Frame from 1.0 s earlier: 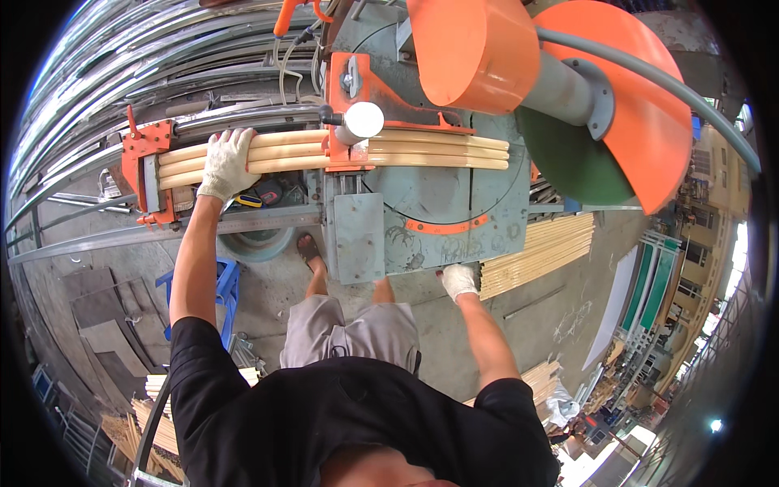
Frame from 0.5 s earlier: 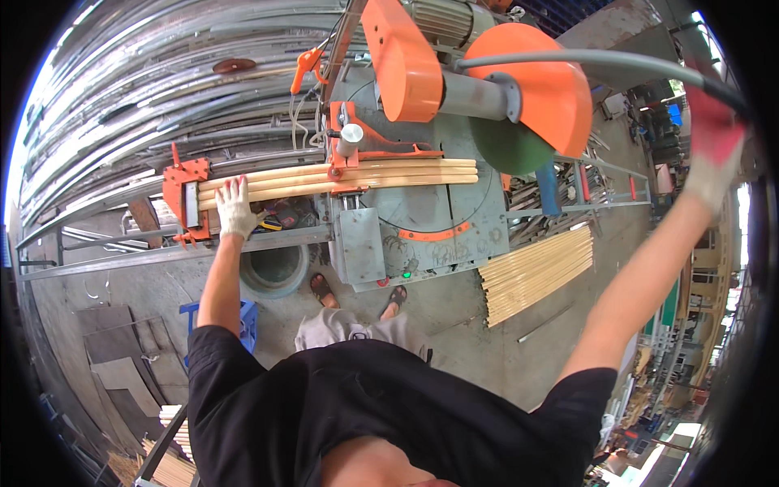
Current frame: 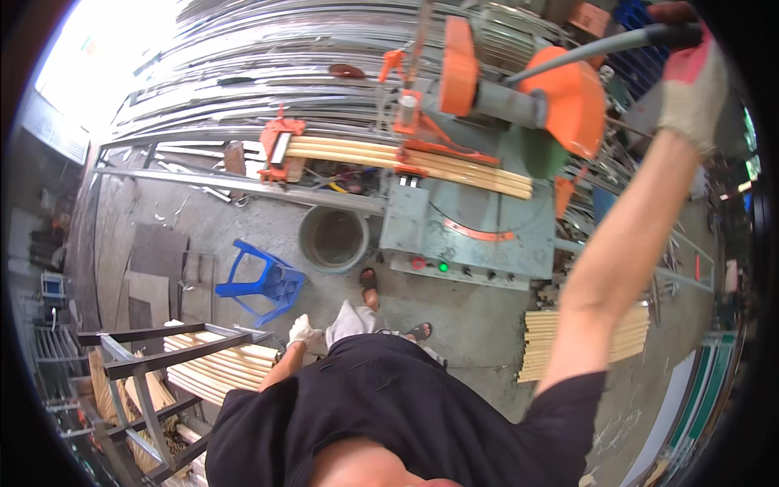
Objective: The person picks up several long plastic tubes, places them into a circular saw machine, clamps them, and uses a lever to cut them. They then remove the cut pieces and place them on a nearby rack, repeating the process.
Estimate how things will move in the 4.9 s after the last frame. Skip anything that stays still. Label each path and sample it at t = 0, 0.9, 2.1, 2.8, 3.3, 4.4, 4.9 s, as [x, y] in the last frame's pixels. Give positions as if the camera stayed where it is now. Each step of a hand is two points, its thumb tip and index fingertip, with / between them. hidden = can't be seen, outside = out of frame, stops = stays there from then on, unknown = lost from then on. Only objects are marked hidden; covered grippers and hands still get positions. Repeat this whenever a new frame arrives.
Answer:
orange circular saw head with lever: [569, 124] [541, 163] [539, 165] [533, 166] [532, 165] [577, 110] [562, 102]
left hand: [322, 328]/[307, 311] [561, 348]/[584, 322] [561, 354]/[580, 332] [547, 360]/[567, 339] [540, 368]/[559, 341] unknown

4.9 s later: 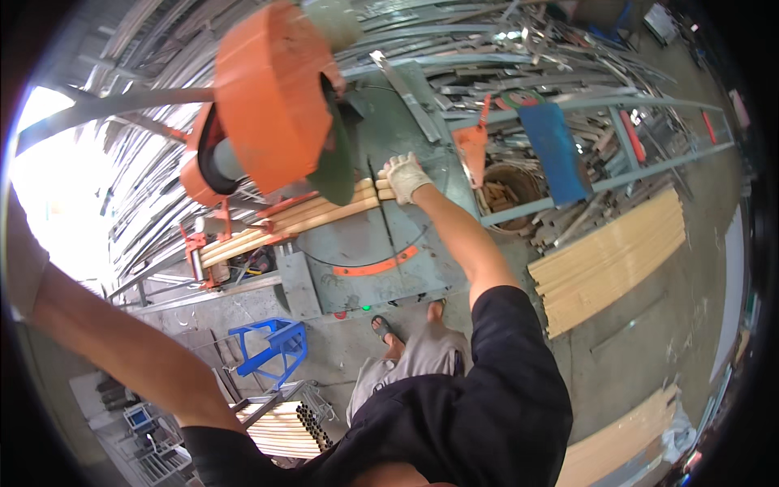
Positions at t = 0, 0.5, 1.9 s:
bundle of long beige tubes: [290, 223] [290, 223] [273, 254]
bunch of short beige tube offcuts: [386, 185] [502, 179] hidden
right hand: [399, 198]/[387, 174] [506, 187]/[509, 157] [397, 349]/[410, 347]

